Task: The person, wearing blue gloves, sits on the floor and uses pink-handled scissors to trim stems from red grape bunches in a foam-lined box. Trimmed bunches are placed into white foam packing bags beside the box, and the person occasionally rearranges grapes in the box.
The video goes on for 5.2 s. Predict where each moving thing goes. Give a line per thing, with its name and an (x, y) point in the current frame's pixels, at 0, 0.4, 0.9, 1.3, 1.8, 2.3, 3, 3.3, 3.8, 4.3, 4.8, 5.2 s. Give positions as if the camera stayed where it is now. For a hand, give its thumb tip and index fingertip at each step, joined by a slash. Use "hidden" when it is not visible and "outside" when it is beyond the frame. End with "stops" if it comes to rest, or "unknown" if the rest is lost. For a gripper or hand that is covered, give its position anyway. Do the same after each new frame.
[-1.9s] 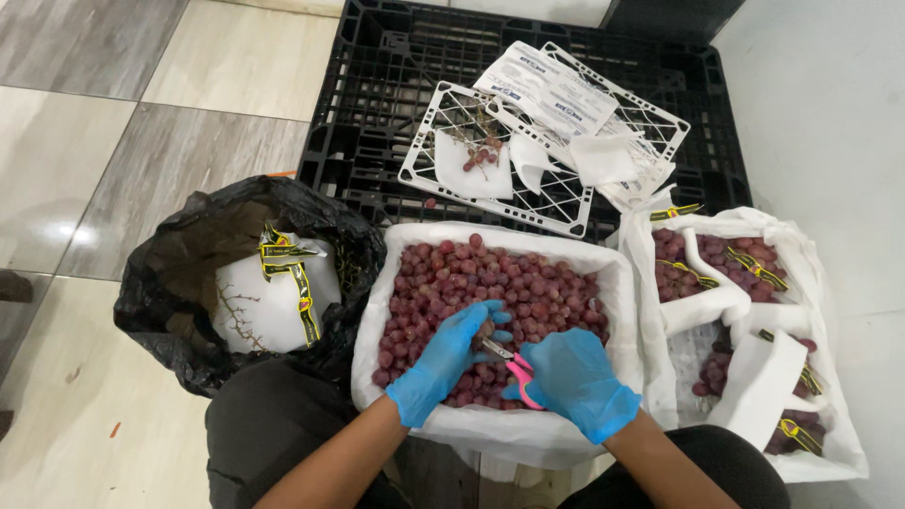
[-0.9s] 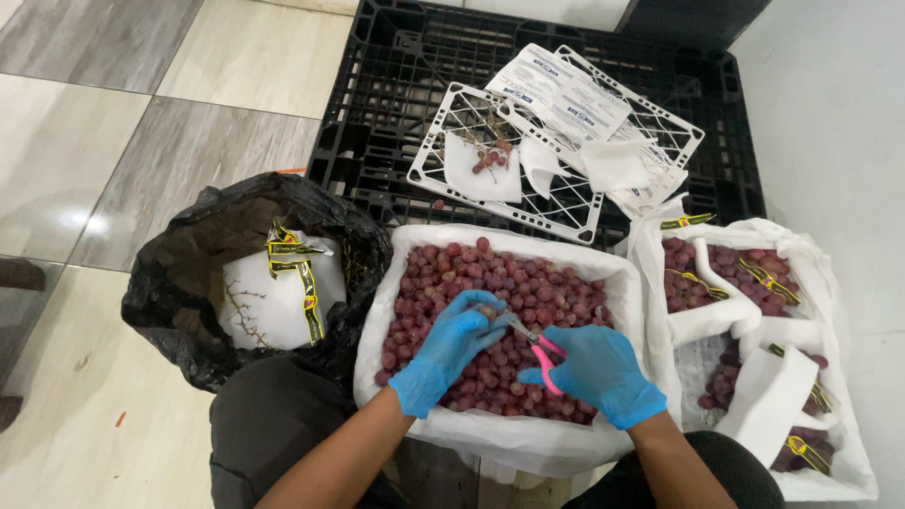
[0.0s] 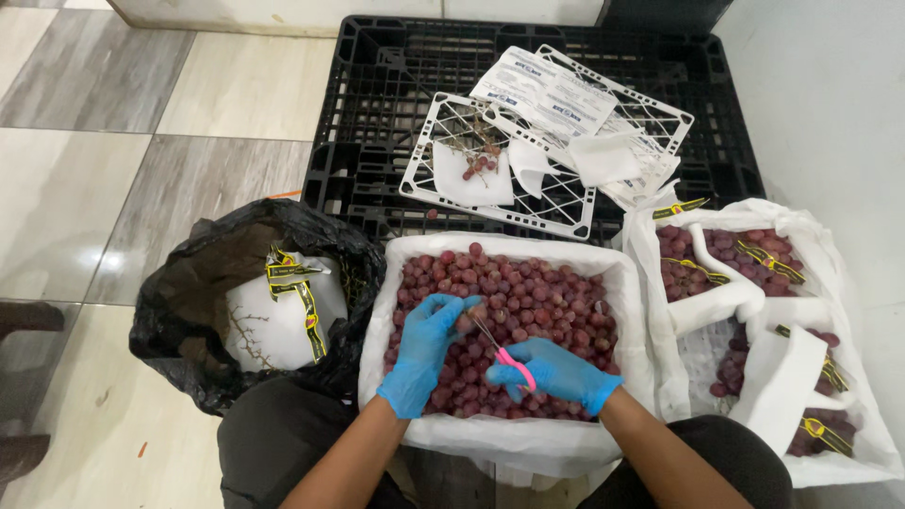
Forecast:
pink-handled scissors: (505, 358) (495, 352) (494, 347) (506, 351) (512, 363) (513, 363) (776, 347) (839, 430) (780, 430) (863, 459) (737, 485) (805, 486)
small grape sprig: (471, 317) (469, 318) (469, 318) (472, 323) (477, 335) (486, 329) hidden hidden hidden hidden hidden hidden
yellow and black label strip: (824, 434) (824, 434) (824, 434) (824, 434) (824, 434) (824, 434) (824, 434) (824, 434) (824, 434) (831, 421) (717, 454) (743, 467)
long white foam strip: (782, 387) (782, 387) (782, 387) (782, 387) (782, 387) (782, 387) (782, 387) (782, 387) (759, 366) (679, 395) stops
left hand: (460, 295)/(462, 302) (460, 296)/(463, 303) (457, 294)/(457, 313) (467, 303)/(463, 316) (483, 319)/(477, 327) (483, 323)/(479, 331) (480, 138)/(472, 130) (522, 216)/(513, 181) (730, 407)/(747, 406) (655, 375)/(662, 383) (660, 375)/(672, 381) (663, 374)/(684, 377)
right hand: (493, 374)/(507, 390) (482, 365)/(483, 379) (472, 363)/(493, 369) (495, 379)/(527, 358) (504, 383)/(533, 367) (504, 392)/(539, 367) (750, 338)/(791, 353) (842, 406)/(863, 410) (776, 422)/(794, 411) (821, 438)/(838, 432) (720, 448)/(737, 468) (789, 447)/(829, 474)

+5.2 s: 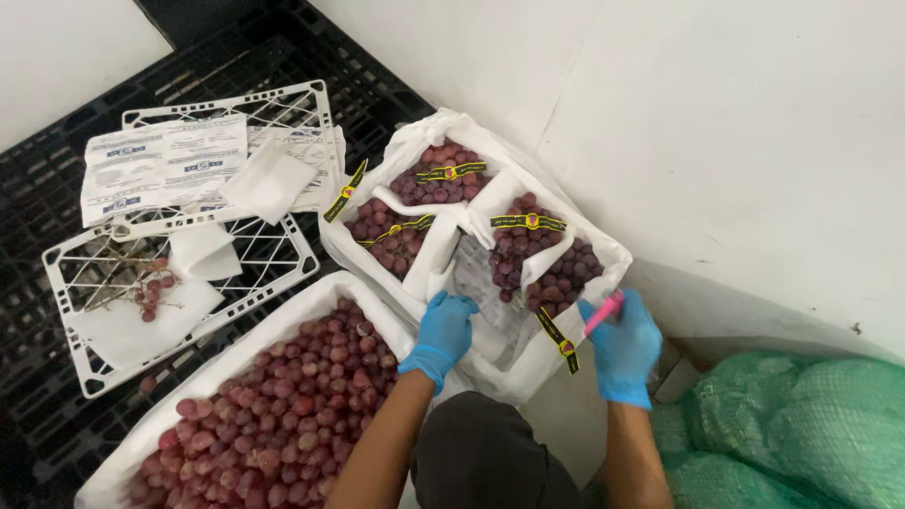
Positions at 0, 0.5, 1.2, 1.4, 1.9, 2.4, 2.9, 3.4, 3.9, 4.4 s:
pink-handled scissors: (605, 311) (554, 248) (553, 218) (543, 234) (529, 271) (534, 255) (547, 244) (646, 307) (615, 323) (606, 320)
large red grape bunch: (522, 242) (522, 242) (511, 248) (509, 253) (499, 267) stops
yellow and black label strip: (530, 222) (530, 222) (517, 233) (509, 242) (494, 278) (506, 268) (509, 265) (580, 306) (578, 317) (574, 312)
left hand: (474, 311)/(489, 298) (476, 312)/(492, 301) (476, 314)/(491, 303) (477, 318)/(491, 305) (479, 317)/(491, 298) (482, 314)/(484, 289) (492, 303)/(483, 281) (490, 303)/(485, 285) (486, 306)/(481, 287) (484, 303)/(477, 287)
right hand: (577, 293)/(610, 287) (536, 229)/(555, 226) (529, 214)/(535, 195) (526, 226)/(530, 212) (524, 279)/(519, 258) (528, 252)/(531, 238) (532, 255)/(534, 237) (605, 306)/(613, 300) (583, 312)/(614, 315) (579, 304)/(599, 312)

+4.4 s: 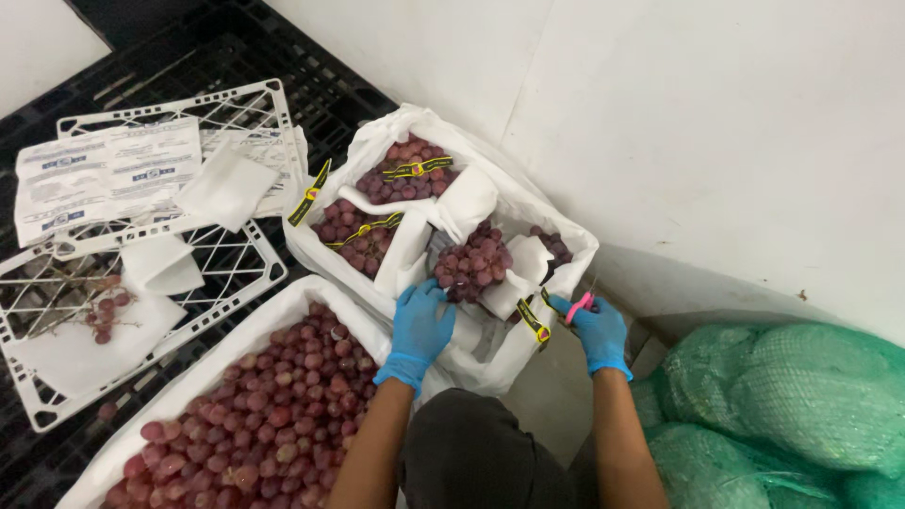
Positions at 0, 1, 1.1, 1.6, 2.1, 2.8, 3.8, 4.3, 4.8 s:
pink-handled scissors: (580, 305) (529, 261) (538, 257) (640, 275) (546, 322) (563, 279) (475, 230) (464, 247) (463, 248)
large red grape bunch: (472, 263) (481, 250) (484, 248) (477, 257) (470, 264) (470, 264) (451, 267) stops
yellow and black label strip: (549, 300) (545, 296) (545, 296) (581, 306) hidden hidden hidden hidden hidden
left hand: (460, 297)/(452, 281) (506, 296)/(512, 256) (508, 277)/(512, 247) (474, 291)/(467, 259) (414, 339)/(411, 310) (409, 346)/(401, 320) (389, 358)/(383, 336) (394, 370)/(388, 350) (395, 378)/(389, 356)
right hand: (553, 291)/(573, 298) (503, 267)/(512, 254) (510, 266)/(521, 254) (614, 255)/(634, 258) (532, 310)/(548, 288) (539, 273)/(552, 255) (454, 244)/(453, 245) (451, 244)/(446, 229) (447, 263)/(444, 229)

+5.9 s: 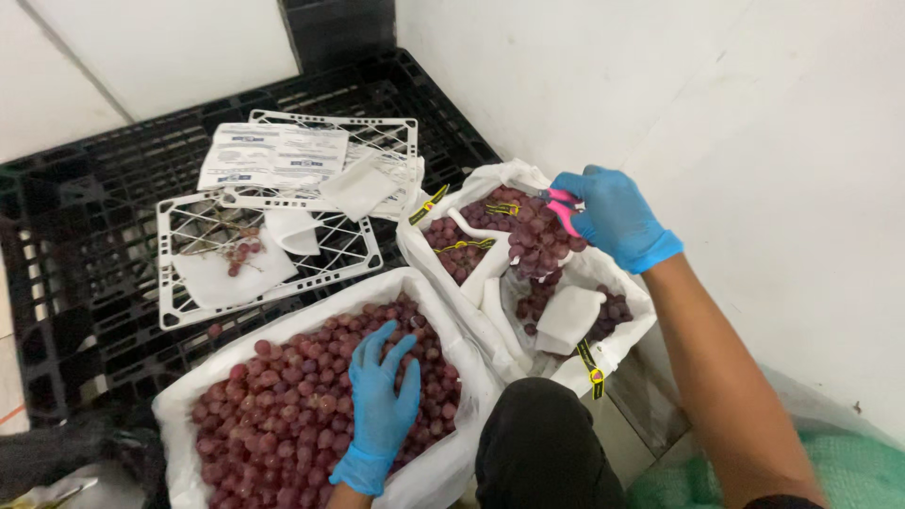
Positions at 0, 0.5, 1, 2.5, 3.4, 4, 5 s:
pink-handled scissors: (557, 206) (416, 283) (294, 370) (360, 405) (373, 417) stops
large red grape bunch: (540, 238) (385, 348) (289, 410) (316, 417) (316, 431) stops
left hand: (414, 364)/(410, 338) (338, 360)/(322, 316) (299, 382)/(297, 380) (312, 435)/(312, 443) (302, 412)/(304, 419) (319, 424)/(307, 418) (308, 421)/(294, 431)
right hand: (567, 211)/(555, 196) (411, 286)/(407, 277) (285, 375)/(264, 359) (349, 437)/(376, 420) (368, 458)/(392, 419) (377, 453)/(402, 412) (366, 447)/(394, 433)

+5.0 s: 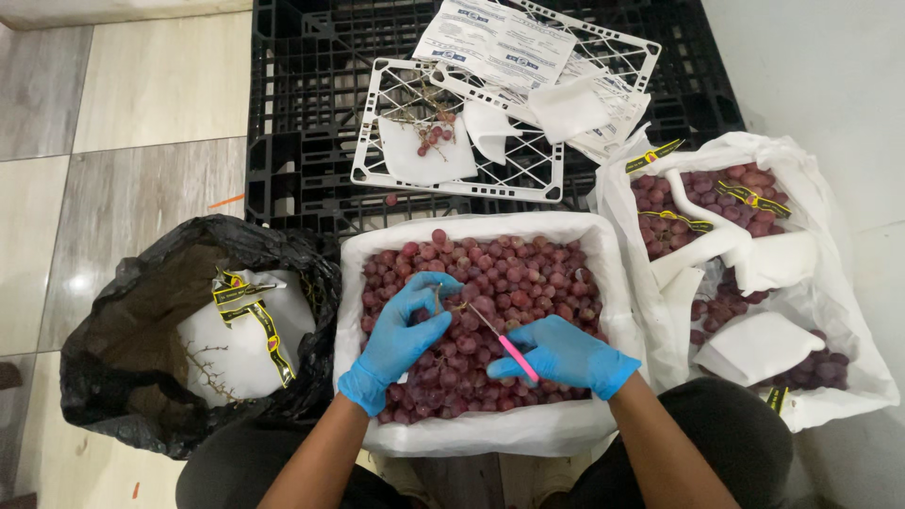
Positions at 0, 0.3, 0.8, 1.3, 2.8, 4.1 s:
left hand: (448, 321)/(434, 325) (448, 324)/(431, 328) (442, 320)/(434, 324) (440, 322)/(454, 287) (445, 324)/(433, 328) (453, 304)/(446, 309)
right hand: (493, 372)/(516, 370) (491, 372)/(526, 360) (476, 359)/(513, 354) (477, 351)/(504, 357) (518, 360)/(527, 375) (492, 375)/(527, 352)

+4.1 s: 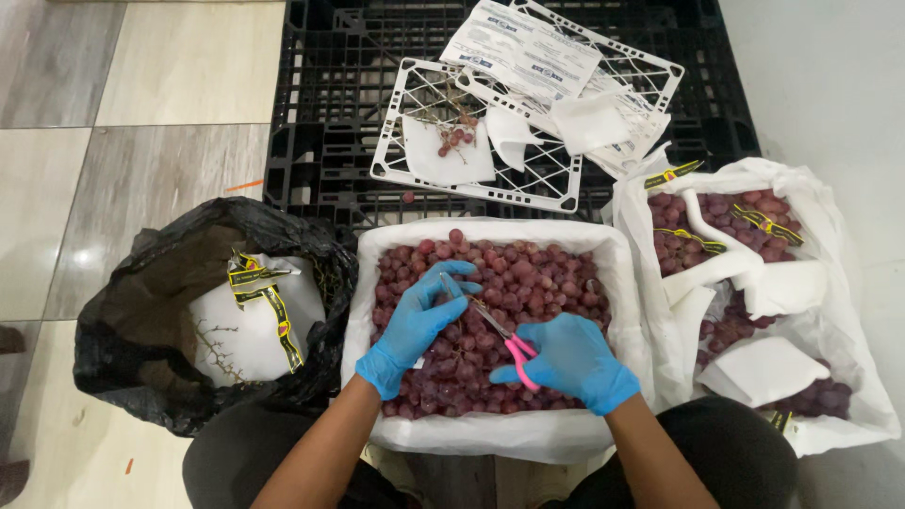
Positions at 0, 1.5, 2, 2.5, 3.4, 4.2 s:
pink-handled scissors: (512, 345) (530, 361) (516, 363) (506, 370) (498, 359) (511, 372)
left hand: (463, 305)/(456, 309) (469, 284)/(475, 288) (466, 293)/(472, 297) (455, 302)/(463, 301) (455, 302)/(463, 302) (458, 296)/(470, 300)
right hand: (497, 378)/(532, 358) (517, 396)/(537, 380) (501, 390)/(535, 401) (490, 384)/(507, 411) (476, 376)/(495, 391) (496, 410)/(531, 382)

